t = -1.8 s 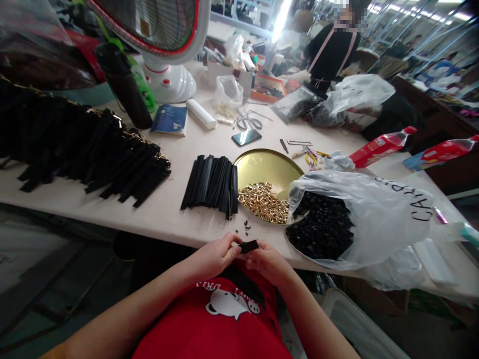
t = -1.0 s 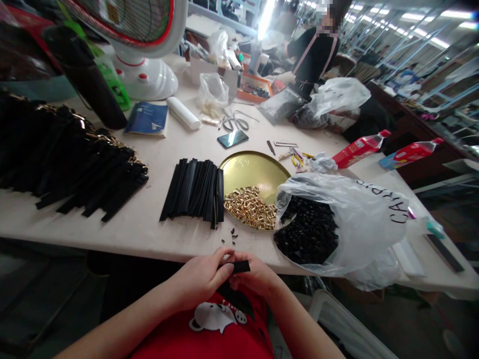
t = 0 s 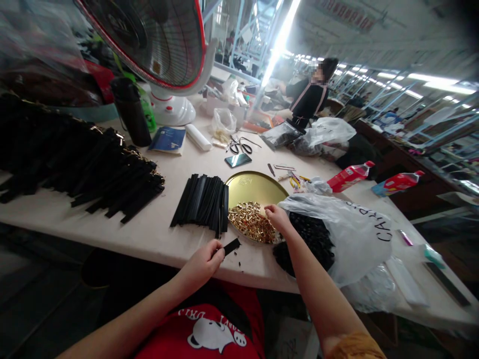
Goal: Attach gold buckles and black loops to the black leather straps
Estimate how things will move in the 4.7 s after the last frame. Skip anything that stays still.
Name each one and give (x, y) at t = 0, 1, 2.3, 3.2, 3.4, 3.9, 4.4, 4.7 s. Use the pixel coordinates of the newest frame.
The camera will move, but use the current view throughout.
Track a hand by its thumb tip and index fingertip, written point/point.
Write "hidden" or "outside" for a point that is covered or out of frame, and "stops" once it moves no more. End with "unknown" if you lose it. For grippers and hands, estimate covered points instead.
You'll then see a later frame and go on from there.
black leather strap: (228, 248) (223, 234) (223, 243) (231, 253) (231, 258) stops
gold buckle: hidden (232, 239) (231, 255) stops
left hand: (224, 250)/(224, 257) (229, 238)/(227, 238) (226, 251)/(226, 254) (232, 260)/(232, 262) (233, 260)/(228, 269) (234, 260)/(228, 269) (230, 258)/(230, 270) (230, 258)/(231, 270)
right hand: (265, 211)/(263, 210) (234, 237)/(232, 236) (225, 266)/(223, 242) (231, 256)/(232, 253) (235, 255)/(234, 260) (239, 252)/(237, 258) stops

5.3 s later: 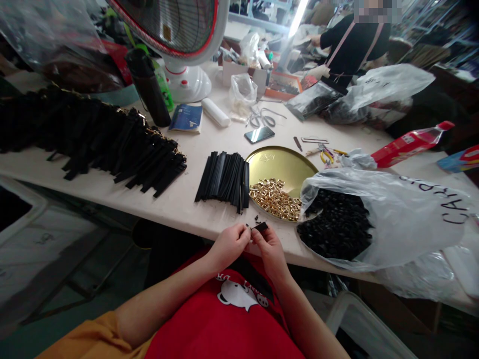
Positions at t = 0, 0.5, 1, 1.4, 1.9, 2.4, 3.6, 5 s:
gold buckle: (249, 229) (251, 230) (250, 230) (251, 232) (252, 228) (260, 221) (259, 220) hidden
small black loop: hidden hidden hidden hidden hidden hidden (265, 218) (252, 230)
left hand: (251, 231)/(248, 243) (252, 235)/(249, 243) (253, 236)/(250, 244) (252, 234)/(247, 244) (253, 233)/(245, 242) (262, 227)/(262, 230) (255, 225)/(256, 229) (250, 238)/(252, 238)
right hand: (254, 231)/(253, 230) (256, 228)/(255, 229) (253, 230)/(250, 229) (255, 231)/(252, 231) (258, 231)/(256, 234) (316, 203)/(313, 202) (271, 215)/(267, 224) (256, 233)/(253, 229)

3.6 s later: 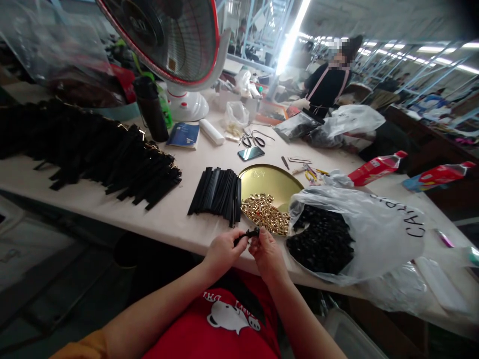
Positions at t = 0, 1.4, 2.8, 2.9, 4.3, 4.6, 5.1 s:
black leather strap: (244, 236) (238, 248) (236, 260) (235, 261) (238, 265) (239, 265) (240, 274)
small black loop: (257, 232) (245, 244) (244, 259) (244, 259) (250, 263) (249, 263) hidden
left hand: (247, 239)/(248, 243) (242, 252)/(244, 253) (241, 264)/(237, 263) (238, 267)/(236, 266) (241, 271)/(237, 278) (241, 269)/(236, 279) (242, 275)/(236, 285)
right hand: (262, 229)/(258, 238) (248, 247)/(245, 244) (248, 258)/(248, 261) (249, 256)/(249, 261) (244, 260)/(247, 261) (244, 261)/(246, 263) (244, 272)/(243, 273)

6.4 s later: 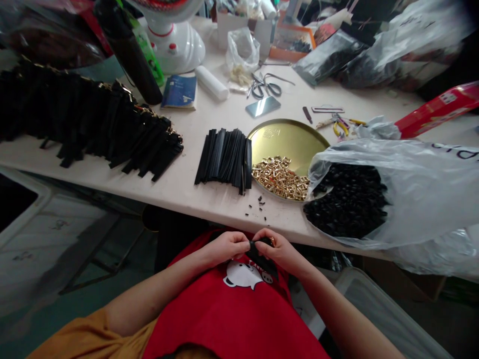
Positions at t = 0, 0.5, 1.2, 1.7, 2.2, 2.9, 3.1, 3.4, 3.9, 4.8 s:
black leather strap: (251, 244) (250, 239) (249, 239) (247, 246) (250, 247) (247, 245) (248, 244) (251, 245) (252, 243) (169, 170)
left hand: (250, 247)/(245, 255) (250, 242)/(248, 248) (249, 243)/(245, 250) (249, 250)/(243, 261) (252, 249)/(245, 260) (250, 251)/(244, 257) (248, 248)/(243, 257) (250, 247)/(246, 253) (253, 246)/(247, 251) (208, 156)/(206, 158)
right hand: (257, 245)/(255, 243) (254, 237)/(254, 238) (252, 233)/(252, 239) (250, 249)/(244, 243) (254, 250)/(248, 243) (252, 245)/(249, 237) (255, 244)/(255, 245) (254, 245)/(254, 248) (257, 243)/(255, 249) (260, 210)/(256, 206)

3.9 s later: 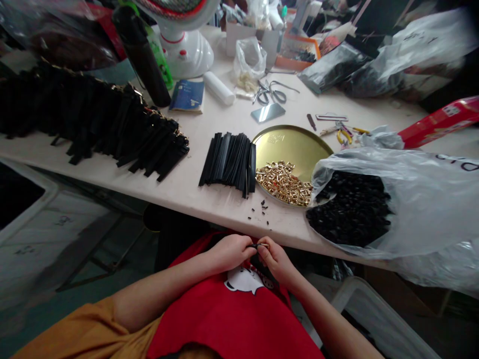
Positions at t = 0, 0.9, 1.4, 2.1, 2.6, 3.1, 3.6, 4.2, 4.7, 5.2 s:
black leather strap: (254, 246) (176, 170) stops
gold buckle: (261, 245) hidden hidden (187, 156) stops
black leather strap: hidden hidden (226, 138) (260, 220) (270, 199) (278, 209) (262, 228) (261, 214) (252, 200) (258, 205)
small black loop: hidden hidden hidden hidden hidden (294, 204) (270, 225) (266, 212) hidden hidden
gold buckle: hidden hidden hidden hidden hidden hidden hidden hidden (287, 183) (267, 224)
left hand: (255, 250)/(249, 254) (213, 158)/(211, 160) (217, 150)/(217, 150) (252, 196)/(258, 196) (272, 208)/(277, 198) (276, 213)/(277, 220) (258, 229)/(255, 238) (261, 214)/(262, 209) (255, 204)/(254, 211) (269, 216)/(265, 219)
right hand: (259, 247)/(257, 253) (263, 214)/(259, 210) (263, 212)/(259, 210) (346, 196)/(342, 198) (345, 192)/(348, 195) (298, 205)/(290, 198) (273, 226)/(268, 221) (262, 216)/(267, 199) (287, 183)/(286, 188) (273, 225)/(270, 223)

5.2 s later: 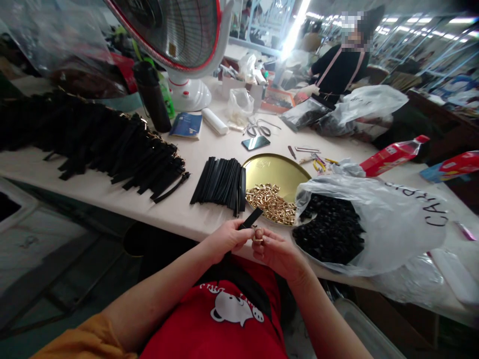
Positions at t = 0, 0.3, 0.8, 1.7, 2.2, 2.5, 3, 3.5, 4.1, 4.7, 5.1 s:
black leather strap: (249, 221) (246, 221) (248, 234) (254, 240) (255, 239) (254, 234) (264, 227) (256, 228) (248, 228) (255, 226) (255, 233)
gold buckle: (257, 239) (254, 229) (256, 229) (251, 243) (249, 240) (247, 232) (257, 226) (257, 227) hidden hidden hidden
left hand: (259, 232)/(255, 235) (255, 231)/(253, 231) (248, 237)/(251, 245) (251, 245)/(246, 252) (251, 244)/(242, 251) (255, 237)/(241, 243) (264, 232)/(252, 238) (258, 232)/(251, 231) (256, 231)/(247, 238) (259, 227)/(254, 234) (257, 238)/(257, 236)
right hand: (262, 239)/(260, 238) (260, 231)/(255, 233) (256, 233)/(256, 230) (259, 236)/(257, 246) (252, 240)/(251, 243) (255, 237)/(255, 236) (267, 228)/(263, 229) (266, 231)/(259, 226) (331, 215)/(327, 213) (316, 221)/(318, 219) (329, 212)/(330, 215)

